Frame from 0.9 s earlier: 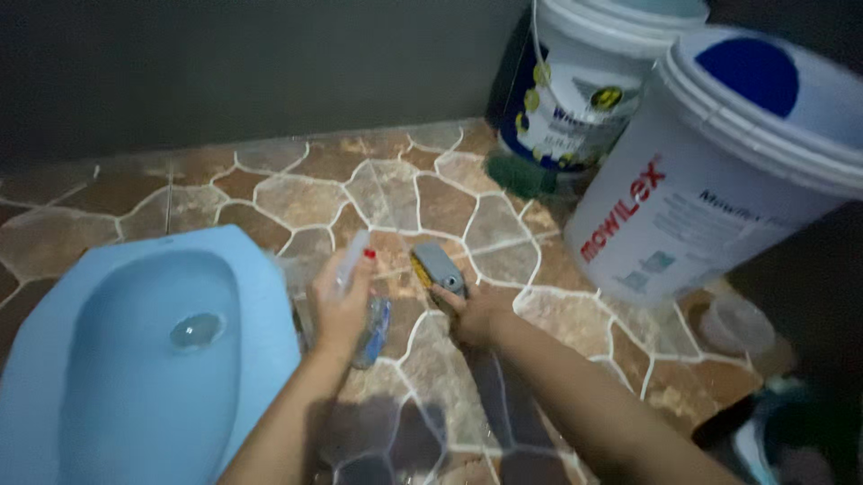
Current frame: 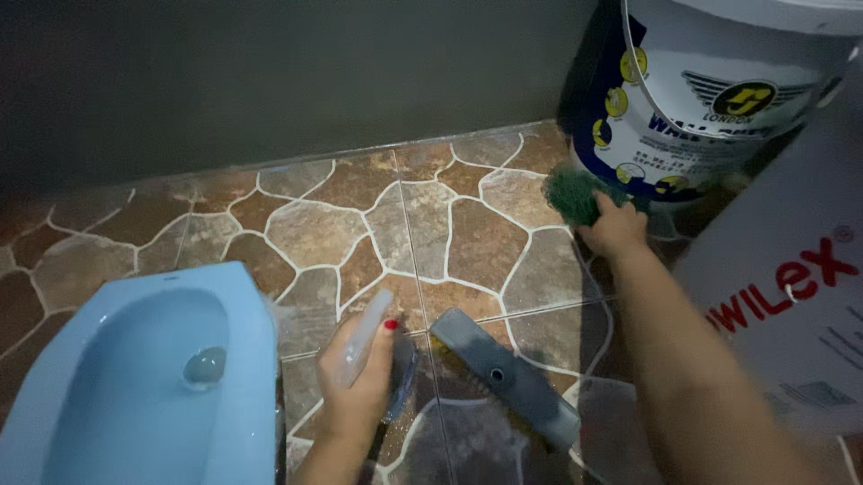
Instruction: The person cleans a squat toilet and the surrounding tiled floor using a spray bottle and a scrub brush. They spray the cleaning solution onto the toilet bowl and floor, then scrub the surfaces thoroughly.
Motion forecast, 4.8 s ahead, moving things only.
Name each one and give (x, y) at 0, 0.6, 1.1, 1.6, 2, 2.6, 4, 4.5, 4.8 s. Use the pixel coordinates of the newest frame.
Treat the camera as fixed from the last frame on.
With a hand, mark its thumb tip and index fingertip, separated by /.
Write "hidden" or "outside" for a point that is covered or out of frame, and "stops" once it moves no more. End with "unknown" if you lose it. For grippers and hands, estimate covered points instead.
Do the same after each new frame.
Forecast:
clear spray bottle with blue label: (386, 364) (397, 366) (407, 411) (406, 434) (424, 439) (414, 446) (516, 384) (530, 334) (480, 328)
gray scrub brush with yellow bristles: (502, 379) (502, 379) (502, 379) (502, 379) (502, 379) (502, 379) (672, 391) (598, 307) (619, 243)
green mesh scouring pad: (580, 195) (679, 273) outside outside outside outside stops
left hand: (386, 327)/(379, 304) (396, 320)/(392, 302) (409, 351)/(406, 328) (406, 363)/(403, 350) (428, 368)/(420, 345) (418, 380)/(410, 361) (583, 320)/(539, 312) (595, 267)/(578, 260) (534, 260)/(511, 263)
right hand: (579, 231)/(598, 193) (665, 286)/(702, 263) outside outside outside outside/(785, 484) (677, 463)/(666, 409) (600, 353)/(594, 319) (609, 274)/(610, 256)

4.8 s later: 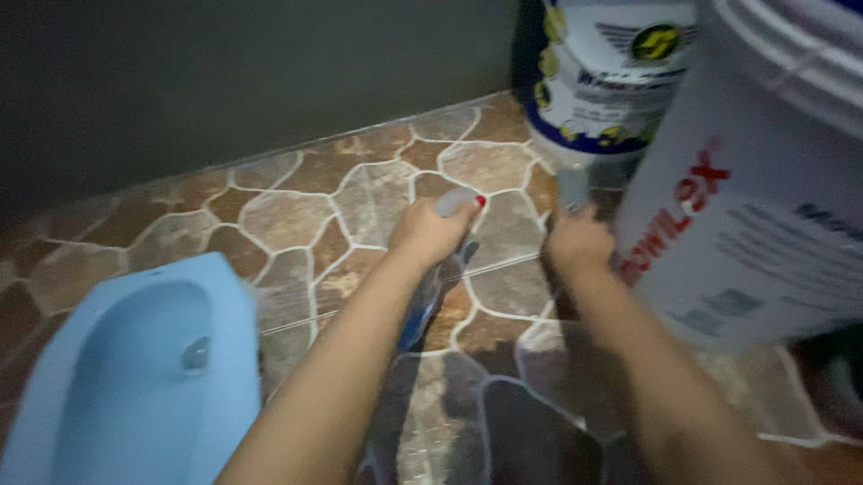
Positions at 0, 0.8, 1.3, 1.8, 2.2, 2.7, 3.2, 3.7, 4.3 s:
clear spray bottle with blue label: (434, 279) (190, 428) (82, 477) (62, 445) (101, 423) outside outside outside outside
gray scrub brush with yellow bristles: (573, 199) (297, 369) (549, 342) (240, 374) (425, 417) (679, 471) (447, 415) (765, 461) (739, 479)
left hand: (476, 209)/(460, 217) (210, 318)/(219, 312) (73, 398)/(96, 376) (50, 357)/(68, 357) (67, 344)/(78, 322) (173, 399)/(197, 360) outside/(347, 426) outside/(458, 464) outside
right hand: (561, 226)/(562, 211) (305, 409)/(287, 386) (525, 378)/(533, 336) (252, 422)/(240, 387) (439, 480)/(420, 436) outside/(649, 459) outside/(433, 424) outside/(744, 446) outside/(726, 469)

